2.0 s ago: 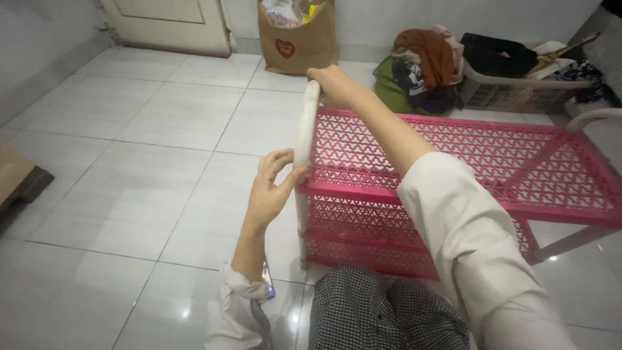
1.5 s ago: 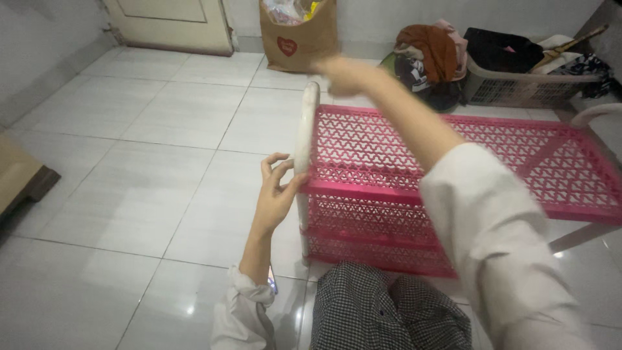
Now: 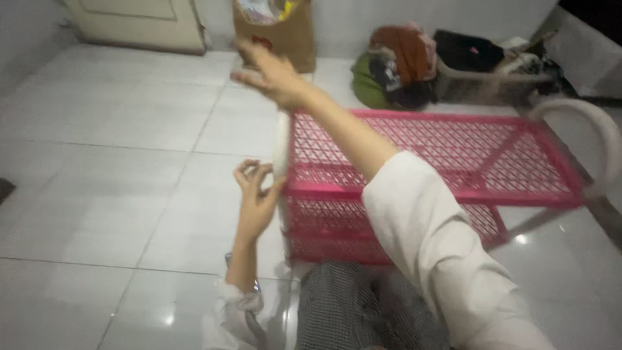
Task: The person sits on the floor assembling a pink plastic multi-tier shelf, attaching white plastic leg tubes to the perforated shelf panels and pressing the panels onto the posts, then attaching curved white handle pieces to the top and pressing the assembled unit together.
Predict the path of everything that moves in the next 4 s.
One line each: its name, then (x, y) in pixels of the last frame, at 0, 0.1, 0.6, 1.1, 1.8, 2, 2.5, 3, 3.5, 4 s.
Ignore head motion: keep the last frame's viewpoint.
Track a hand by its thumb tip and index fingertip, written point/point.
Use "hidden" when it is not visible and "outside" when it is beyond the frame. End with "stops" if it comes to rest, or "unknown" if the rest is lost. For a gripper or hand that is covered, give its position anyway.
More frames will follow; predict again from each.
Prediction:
pink plastic multi-tier shelf: (437, 175) (437, 175) (482, 190) (428, 177) (422, 175) (420, 177) (380, 171) (394, 183) stops
curved white plastic handle: (595, 119) (595, 119) (597, 123) (584, 110) (583, 109) (581, 110) (587, 108) (596, 119) (593, 119) (599, 118)
curved white plastic handle: (283, 141) (283, 141) (280, 111) (287, 105) (282, 102) (279, 103) (273, 112) stops
left hand: (284, 182)/(278, 170) (283, 181)/(275, 168) (276, 123)/(264, 122) (287, 117)/(280, 130) (288, 115)/(280, 128) (289, 114)/(273, 124) (430, 205)/(454, 150) (437, 204)/(466, 166) (445, 209)/(468, 167) (447, 210)/(471, 168)
right hand: (235, 74)/(236, 36) (280, 62)/(283, 17) (583, 153)/(616, 135) (558, 137)/(566, 125) (563, 142)/(572, 132) (562, 142)/(572, 130) (556, 124)/(558, 125) (560, 135)/(562, 142) (563, 133)/(571, 138) (571, 137)/(571, 147)

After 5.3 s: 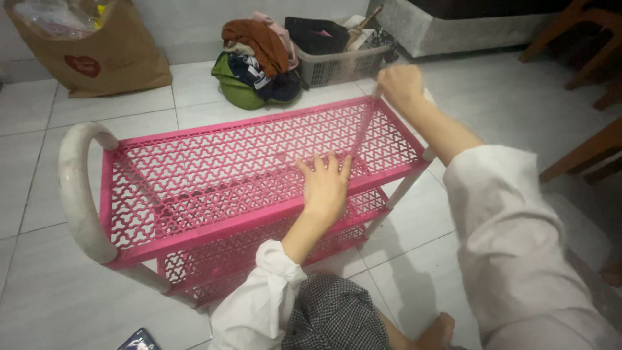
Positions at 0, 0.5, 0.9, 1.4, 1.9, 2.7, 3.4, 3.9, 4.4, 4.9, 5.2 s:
pink plastic multi-tier shelf: (272, 196) (271, 199) (268, 197) (264, 199) (262, 198) (279, 185) (293, 179) (295, 173) (296, 173) (299, 173) (294, 178)
curved white plastic handle: (420, 94) (421, 91) (415, 88) (418, 84) (495, 51) (394, 247) (392, 260) stops
curved white plastic handle: (73, 170) (73, 170) (73, 170) (73, 170) (73, 170) (73, 170) (92, 161) (100, 155) (101, 148) (98, 155) (102, 155)
left hand: (338, 186)/(346, 154) (339, 191)/(345, 156) (336, 187)/(345, 154) (334, 193)/(345, 155) (334, 186)/(344, 153) (219, 262)/(186, 246) (151, 219)/(155, 220) (167, 214)/(172, 215) (171, 221)/(176, 218) (173, 217)/(175, 219) (175, 230)/(164, 213)
right hand: (380, 87)/(388, 82) (384, 82)/(394, 80) (383, 83)/(391, 69) (421, 113)/(432, 93) (492, 105)/(518, 94) (421, 240)/(431, 232) (74, 175)/(97, 144) (94, 165)/(113, 151) (89, 155)/(107, 145) (92, 166)/(110, 154) (96, 169)/(111, 152)

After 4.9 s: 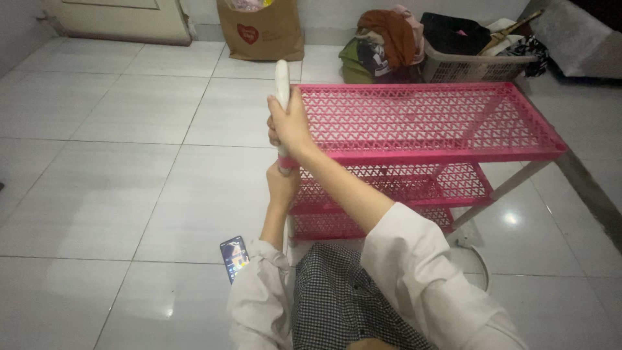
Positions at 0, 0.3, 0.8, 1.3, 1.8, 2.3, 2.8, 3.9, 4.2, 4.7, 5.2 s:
pink plastic multi-tier shelf: (408, 156) (406, 155) (407, 153) (420, 151) (366, 161) (369, 157) (388, 154) (385, 152) (387, 150) (413, 156) (396, 165)
curved white plastic handle: (282, 89) (284, 90) (289, 83) (286, 94) (319, 112) (326, 108) (348, 103) (316, 93) (314, 86) (445, 6) (528, 288)
left hand: (296, 161)/(296, 163) (300, 168)/(294, 153) (305, 151)/(298, 148) (312, 154)/(298, 150) (334, 163)/(300, 144) (336, 163)/(296, 130) (341, 165)/(297, 129) (343, 169)/(297, 126) (341, 168)/(295, 123) (335, 174)/(293, 133) (308, 179)/(271, 137)
right hand: (269, 100)/(279, 95) (270, 103)/(279, 94) (275, 95)/(285, 90) (273, 84)/(285, 90) (298, 88)/(301, 72) (304, 91)/(304, 74) (304, 84)/(308, 69) (284, 64)/(295, 79) (296, 51)/(302, 68) (501, 30)/(503, 26) (508, 300)/(514, 302)

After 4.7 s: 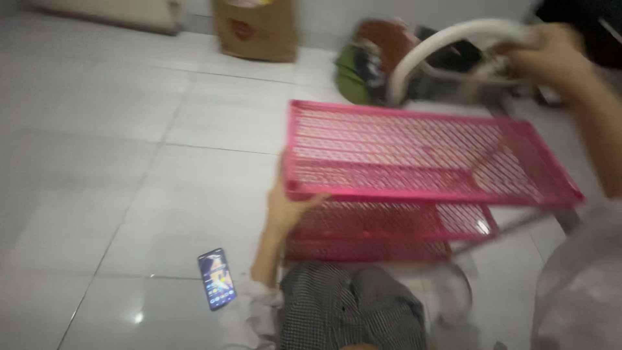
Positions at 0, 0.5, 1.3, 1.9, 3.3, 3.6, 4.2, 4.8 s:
pink plastic multi-tier shelf: (408, 180) (388, 186) (345, 176) (346, 173) (404, 177) (402, 180) (371, 167) (423, 138)
curved white plastic handle: (457, 32) (508, 312) (500, 304) stops
left hand: (329, 196)/(285, 148) (299, 199)/(261, 150) (482, 216)/(535, 199) (499, 216)/(553, 200) (288, 185)/(313, 150) (293, 207)/(264, 146) (274, 194)/(269, 190) (406, 222)/(406, 204)
right hand: (506, 60)/(507, 56) (487, 323)/(492, 324) (502, 219)/(508, 209) (512, 208)/(510, 203) (257, 183)/(261, 173) (318, 223)/(327, 204) (436, 196)/(473, 188) (404, 217)/(426, 207)

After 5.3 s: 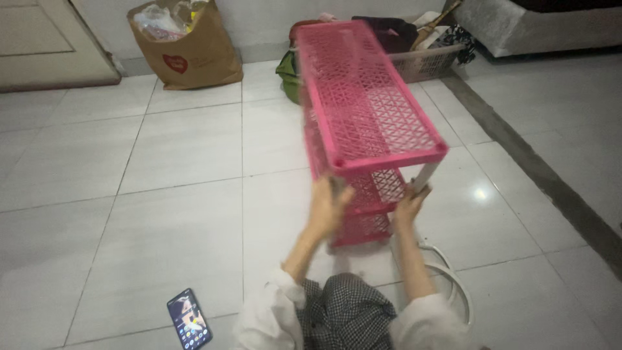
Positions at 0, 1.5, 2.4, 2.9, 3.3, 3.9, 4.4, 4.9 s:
pink plastic multi-tier shelf: (364, 126) (329, 183) (331, 176) (332, 181) (308, 173) (297, 191) (299, 191) (308, 183)
left hand: (351, 191)/(340, 182) (217, 217)/(219, 221) (224, 217)/(221, 215) (219, 223)/(221, 210) (218, 153)/(200, 125) (216, 138)/(218, 126) (215, 138)/(212, 131) (223, 146)/(210, 134)
right hand: (410, 179)/(423, 174) (331, 215)/(327, 190) (199, 225)/(172, 221) (202, 229)/(168, 216) (215, 228)/(174, 217) (210, 156)/(222, 135) (198, 131)/(202, 121) (195, 132)/(190, 120)

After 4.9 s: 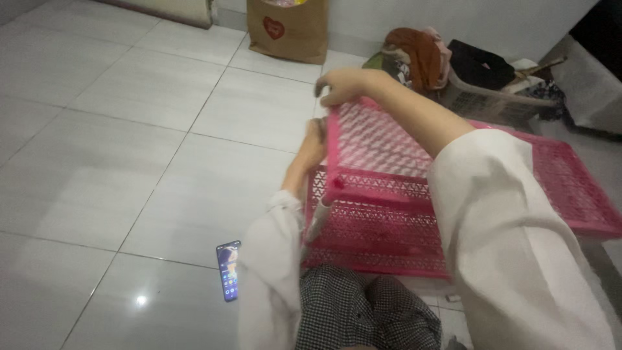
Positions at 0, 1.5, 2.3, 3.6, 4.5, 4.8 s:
pink plastic multi-tier shelf: (413, 190) (404, 195) (390, 193) (396, 196) (439, 195) (430, 190)
left hand: (339, 127)/(330, 113) (290, 105)/(289, 104) (343, 216)/(358, 166) (381, 187)/(400, 174) (404, 180)/(417, 162) (344, 189)/(320, 139)
right hand: (325, 106)/(318, 93) (566, 238)/(556, 236) (563, 239)/(554, 238) (482, 190)/(499, 171) (460, 216)/(457, 184) (467, 190)/(459, 172)

